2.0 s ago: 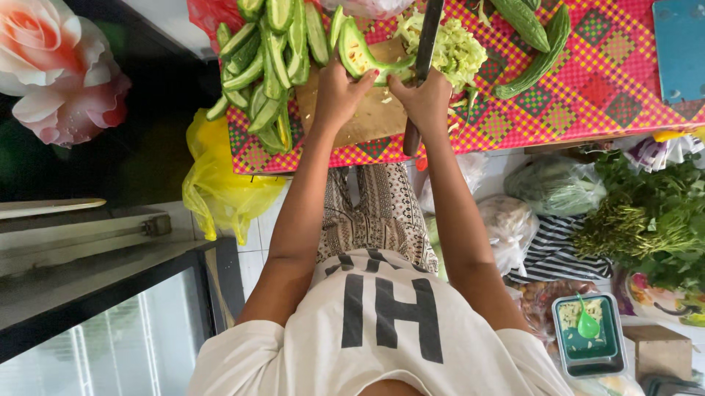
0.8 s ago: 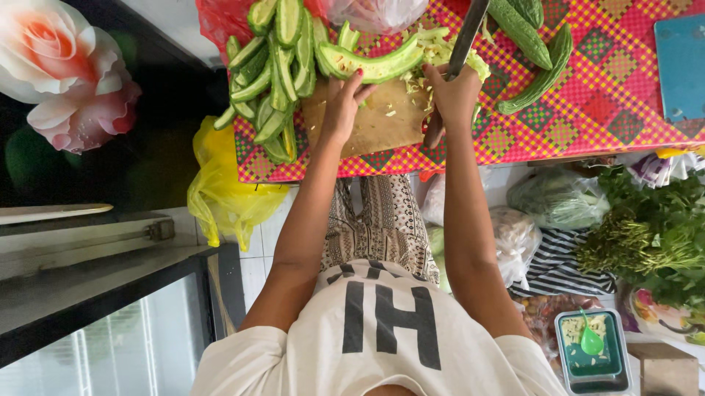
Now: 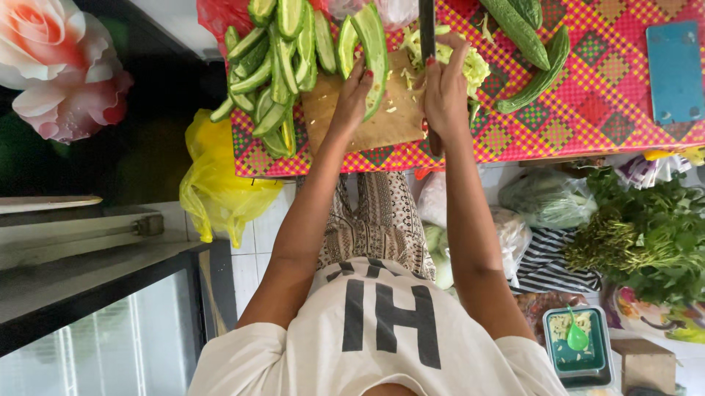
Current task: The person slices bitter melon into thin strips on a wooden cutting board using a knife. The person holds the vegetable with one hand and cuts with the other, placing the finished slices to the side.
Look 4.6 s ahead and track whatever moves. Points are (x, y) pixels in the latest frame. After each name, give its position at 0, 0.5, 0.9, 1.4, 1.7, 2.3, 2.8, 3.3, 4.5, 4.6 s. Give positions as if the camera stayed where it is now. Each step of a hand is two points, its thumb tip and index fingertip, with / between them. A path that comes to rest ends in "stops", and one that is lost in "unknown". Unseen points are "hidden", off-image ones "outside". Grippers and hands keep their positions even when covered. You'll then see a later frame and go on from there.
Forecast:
dark-bladed kitchen knife: (430, 64) (408, 85) (405, 91) (388, 114) (387, 110) (380, 111) (396, 92) (384, 98) (381, 104) (388, 97)
long bitter melon half: (374, 53) (362, 29) (357, 33) (341, 44) (341, 37) (333, 41) (347, 40) (340, 36) (334, 37) (342, 37)
left hand: (374, 68)/(376, 48) (361, 57)/(355, 32) (358, 58)/(351, 33) (353, 58)/(345, 43) (377, 53)/(333, 36) (374, 56)/(341, 38) (340, 45)/(333, 31) (375, 51)/(338, 31) (371, 46)/(348, 28) (357, 37)/(338, 23)
right hand: (426, 66)/(433, 46) (418, 98)/(399, 62) (406, 105)/(395, 67) (392, 117)/(386, 85) (397, 116)/(380, 83) (379, 115)/(377, 84) (402, 98)/(384, 65) (383, 107)/(381, 72) (380, 107)/(377, 73) (387, 105)/(384, 70)

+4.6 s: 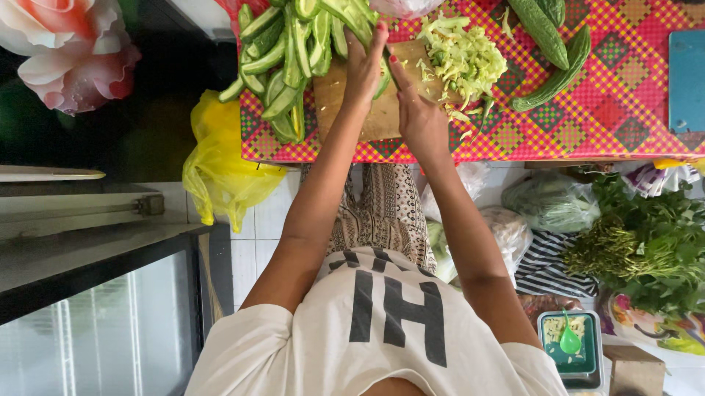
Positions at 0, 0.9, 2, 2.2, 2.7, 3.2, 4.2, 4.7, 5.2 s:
dark-bladed kitchen knife: (401, 88) (399, 101) (415, 75) (420, 80) (449, 59) (455, 68) (399, 97) stops
long bitter melon half: (357, 23) (354, 24) (362, 26) (374, 28) (392, 22) (406, 38) (339, 13) (341, 14) (348, 11)
left hand: (373, 24)/(353, 9) (346, 30)/(347, 16) (382, 42)/(375, 5) (398, 56)/(392, 7) (417, 45)/(397, 8) (399, 31)/(411, 27) (334, 14)/outside (343, 16)/(353, 19) (339, 9)/(368, 12)
right hand: (399, 96)/(399, 60) (400, 106)/(397, 70) (390, 78)/(396, 87) (400, 77)/(404, 85) (421, 60)/(437, 43) (442, 63)/(448, 65) (401, 113)/(400, 77) (407, 118)/(395, 82) (396, 109)/(399, 73)

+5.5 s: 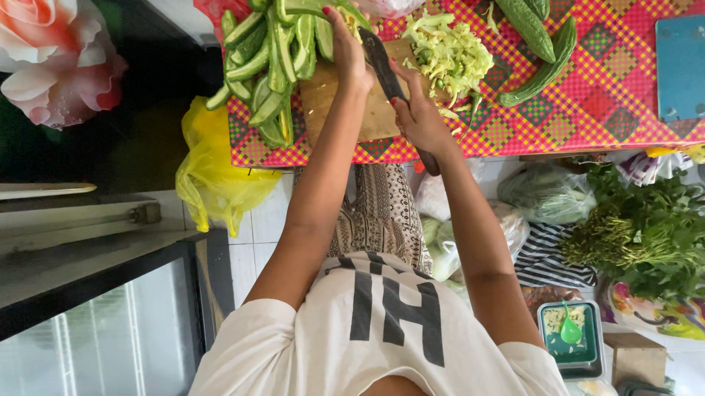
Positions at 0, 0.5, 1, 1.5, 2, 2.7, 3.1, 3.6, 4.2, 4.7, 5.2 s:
dark-bladed kitchen knife: (397, 97) (404, 90) (392, 99) (397, 105) (415, 83) (414, 85) (412, 84) (416, 87) (400, 86) (398, 93) (395, 102)
long bitter melon half: (337, 11) (344, 13) (319, 19) (327, 12) (363, 15) (370, 17) (374, 18) (384, 20) (364, 8) (356, 12) (352, 16)
left hand: (324, 6)/(355, 0) (321, 11)/outside (319, 23)/(344, 14) (327, 15)/(356, 15) (338, 1)/(373, 3) (395, 19)/(384, 4) (399, 32)/(386, 17) (371, 8)/(376, 3) (348, 11)/(370, 12) (381, 19)/(384, 19) (396, 30)/(386, 35)
right hand: (397, 101)/(397, 61) (412, 107)/(401, 72) (401, 117)/(386, 83) (396, 115)/(397, 79) (414, 100)/(415, 64) (412, 100)/(413, 65) (421, 107)/(412, 70) (417, 101)/(417, 65) (402, 97)/(403, 59) (399, 103)/(397, 66) (392, 105)/(397, 68)

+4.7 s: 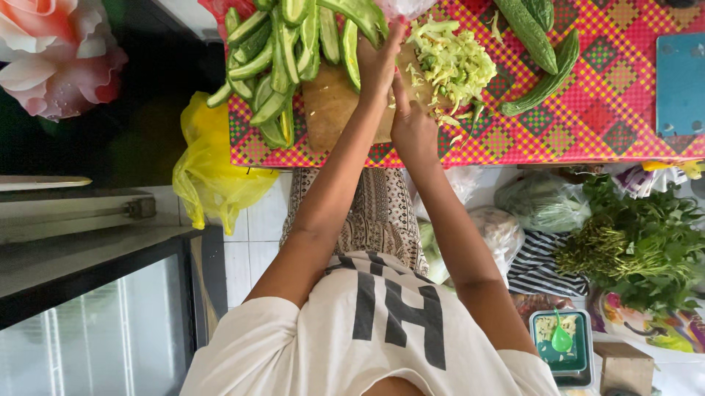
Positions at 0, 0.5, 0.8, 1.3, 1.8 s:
dark-bladed kitchen knife: (400, 97) (397, 106) (399, 105) (415, 93) (397, 112)
long bitter melon half: (361, 14) (357, 17) (363, 18) (369, 25) (351, 26)
left hand: (386, 22)/(389, 22) (401, 34)/(390, 39) (397, 27)/(394, 29) (346, 20)/(378, 11) (379, 21)/(379, 25)

